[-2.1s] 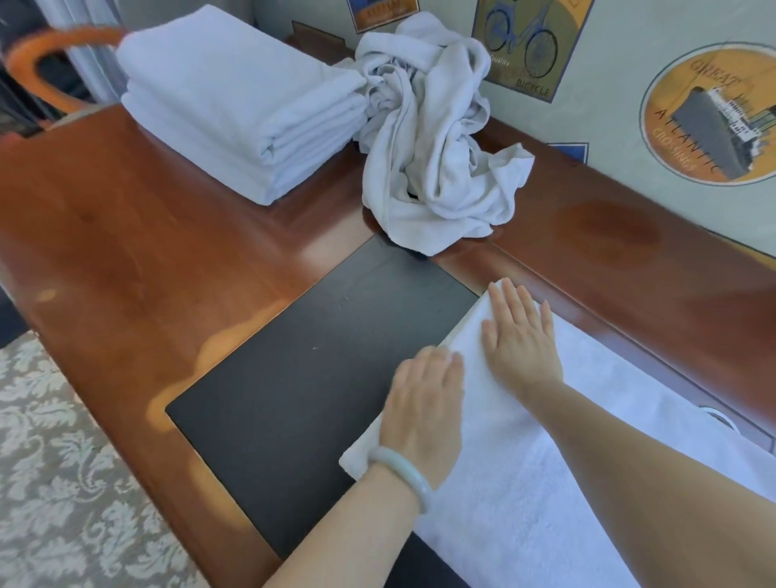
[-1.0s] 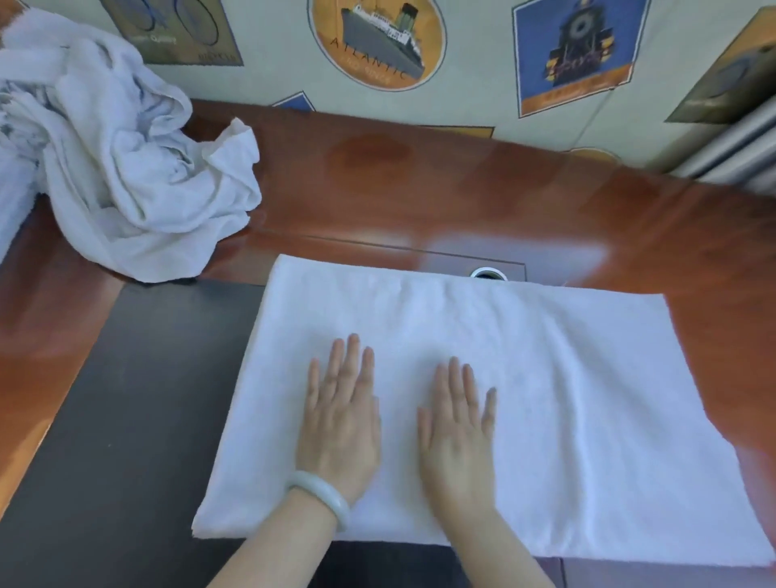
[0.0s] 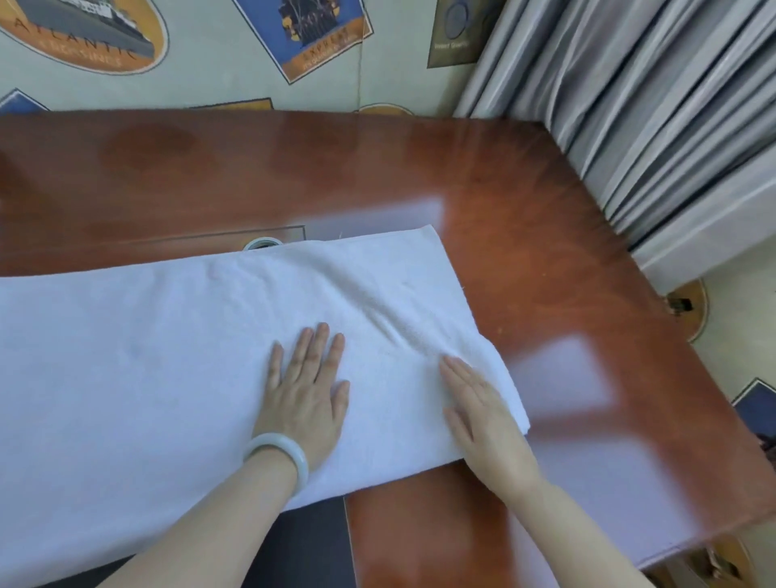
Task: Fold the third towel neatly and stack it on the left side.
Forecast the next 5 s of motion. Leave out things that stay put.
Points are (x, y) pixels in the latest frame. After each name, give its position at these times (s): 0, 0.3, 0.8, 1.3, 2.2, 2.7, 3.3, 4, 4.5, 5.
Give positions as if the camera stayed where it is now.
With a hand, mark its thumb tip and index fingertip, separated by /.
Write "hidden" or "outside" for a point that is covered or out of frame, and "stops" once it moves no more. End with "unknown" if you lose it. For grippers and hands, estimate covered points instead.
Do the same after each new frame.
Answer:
white towel: (212, 388) (221, 388) (227, 369) (227, 369) (235, 352) (248, 349) (242, 348) (247, 344) (261, 356) (261, 356)
left hand: (339, 381)/(332, 341) (339, 383)/(333, 340) (337, 382)/(332, 339) (333, 334)/(327, 304) (332, 335)/(319, 305) (331, 334)/(320, 298) (331, 335)/(318, 300) (307, 244)/(298, 243) (305, 243)/(315, 234) (349, 275)/(341, 237)
right hand: (452, 407)/(444, 362) (514, 419)/(520, 428) (480, 365)/(483, 339) (428, 306)/(415, 295) (409, 305)/(416, 297) (430, 243)/(434, 227) (377, 272)/(383, 249) (386, 253)/(387, 226) (355, 264)/(358, 234) (381, 248)/(401, 220)

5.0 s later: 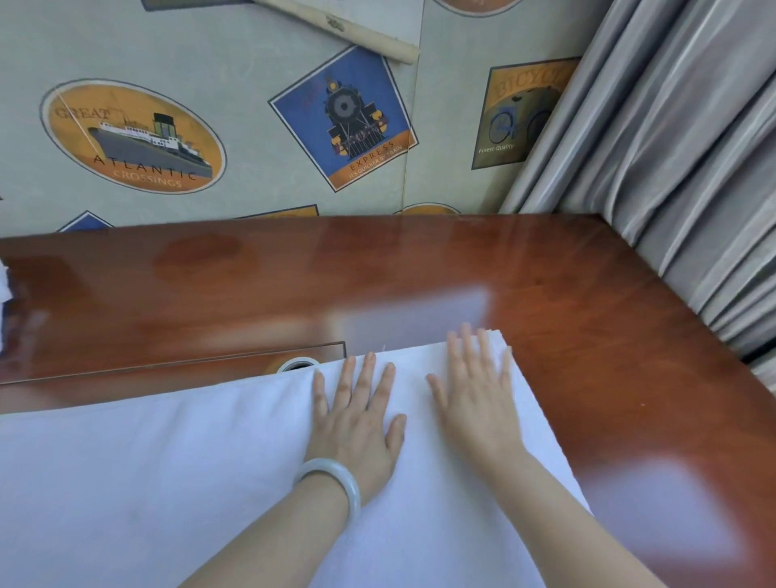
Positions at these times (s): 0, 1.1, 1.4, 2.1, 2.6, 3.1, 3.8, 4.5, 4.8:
left hand: (396, 412)/(386, 360) (488, 421)/(485, 374) (504, 577)/(490, 514) outside/(359, 563) outside outside (43, 525)/(30, 472) (41, 454)/(62, 407) (118, 450)/(127, 405)
right hand: (433, 373)/(455, 336) (590, 547)/(622, 502) (527, 524)/(537, 463) (399, 580)/(401, 510) outside/(293, 529) outside/(217, 536) outside/(210, 542) (186, 475)/(207, 415) (192, 475)/(217, 423)

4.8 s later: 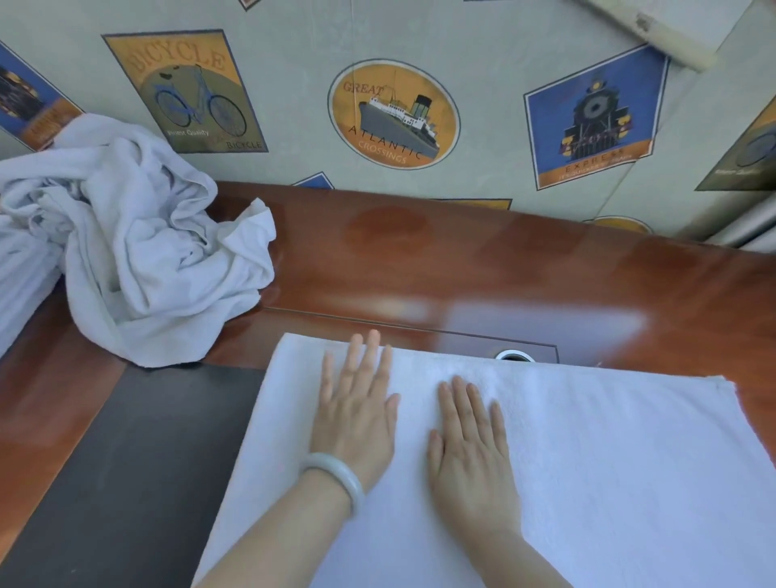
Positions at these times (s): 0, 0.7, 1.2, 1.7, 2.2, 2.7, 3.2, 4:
white towel: (491, 479) (491, 479) (491, 479) (491, 479) (491, 479) (508, 511) (527, 513) (419, 512)
left hand: (387, 393)/(381, 354) (419, 411)/(415, 366) (416, 406)/(414, 362) (390, 503)/(360, 436) outside/(512, 531) outside/(765, 496) (761, 476)/(729, 427) (495, 405)/(465, 397)
right hand: (441, 432)/(449, 392) (596, 415)/(591, 371) (673, 410)/(697, 379) (709, 503)/(714, 459) outside outside outside outside

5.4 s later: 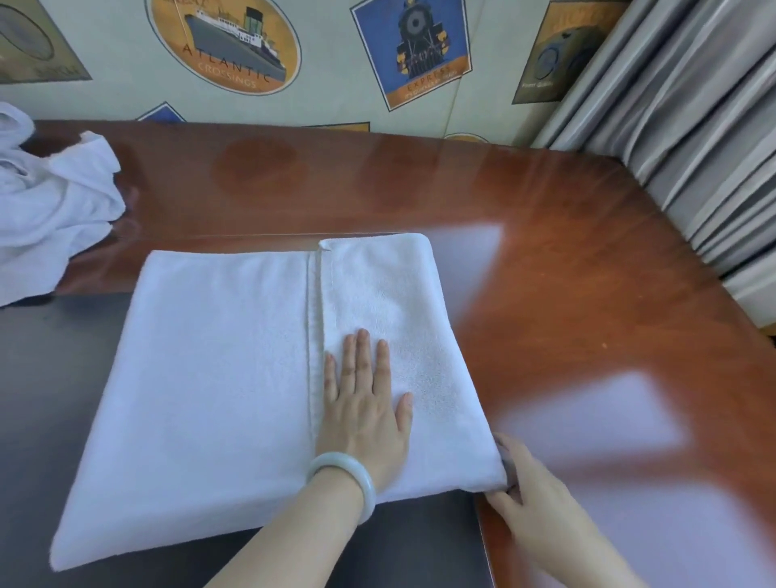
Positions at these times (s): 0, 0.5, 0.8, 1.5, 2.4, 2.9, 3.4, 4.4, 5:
white towel: (291, 382) (296, 376) (296, 376) (302, 377) (303, 373) (303, 373) (303, 373) (300, 374) (314, 379)
left hand: (404, 389)/(377, 338) (396, 385)/(375, 338) (398, 385)/(376, 335) (397, 313)/(375, 271) (388, 318)/(368, 276) (389, 317)/(368, 276) (387, 315)/(370, 274) (398, 442)/(396, 388) (257, 417)/(253, 365)
right hand: (498, 486)/(486, 437) (410, 365)/(410, 324) (408, 351)/(418, 305) (414, 233)/(421, 252) (408, 291)/(417, 255) (398, 268)/(419, 241) (415, 338)/(434, 299) (504, 489)/(494, 462) (411, 419)/(423, 371)

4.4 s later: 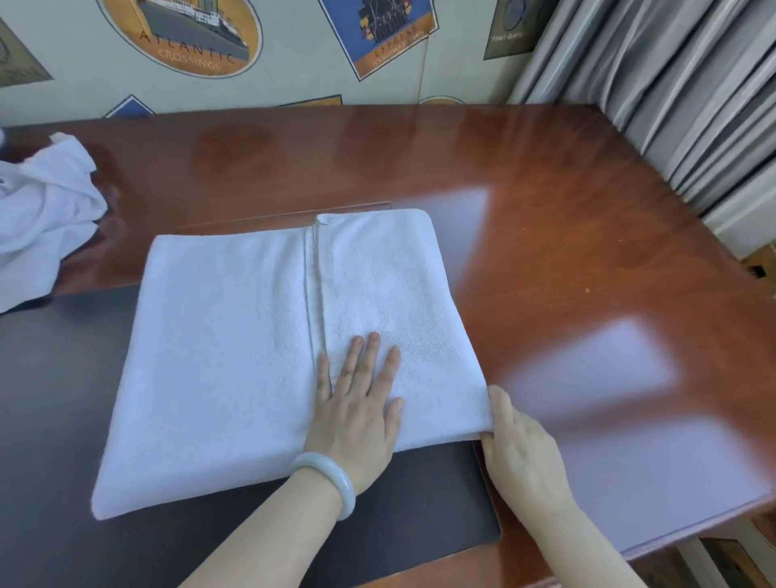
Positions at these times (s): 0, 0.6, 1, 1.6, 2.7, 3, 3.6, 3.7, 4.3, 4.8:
white towel: (297, 346) (310, 347) (316, 347) (396, 336) (351, 405) (346, 407) (346, 392) (344, 392) (331, 391) (337, 380)
left hand: (395, 397)/(389, 349) (260, 387)/(251, 341) (153, 372)/(140, 367) (460, 313)/(447, 257) (260, 380)/(256, 349) (223, 373)/(195, 383) (205, 324)/(186, 353) (205, 323)/(185, 348) (447, 329)/(448, 280) (450, 328)/(440, 285)
right hand: (498, 429)/(487, 407) (405, 375)/(414, 330) (308, 357)/(306, 320) (471, 306)/(446, 316) (424, 321)/(423, 301) (446, 324)/(449, 311) (430, 273)/(448, 287) (426, 268)/(445, 278) (431, 267)/(439, 282) (466, 370)/(470, 374)

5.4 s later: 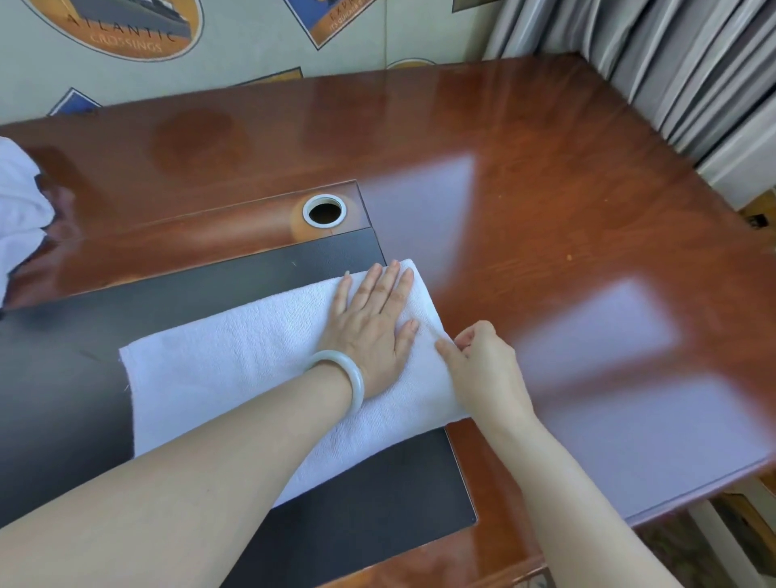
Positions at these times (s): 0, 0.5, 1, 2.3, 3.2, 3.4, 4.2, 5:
left hand: (409, 315)/(404, 268) (409, 313)/(403, 267) (411, 320)/(414, 272) (137, 474)/(129, 487) (141, 463)/(122, 489) (191, 410)/(172, 365) (224, 359)/(220, 313) (191, 360)/(185, 320)
right hand: (443, 337)/(458, 349) (428, 361)/(444, 388) (447, 337)/(459, 332) (140, 363)/(157, 352) (154, 356)/(139, 337) (188, 323)/(181, 283) (357, 324)/(369, 279) (392, 316)/(393, 274)

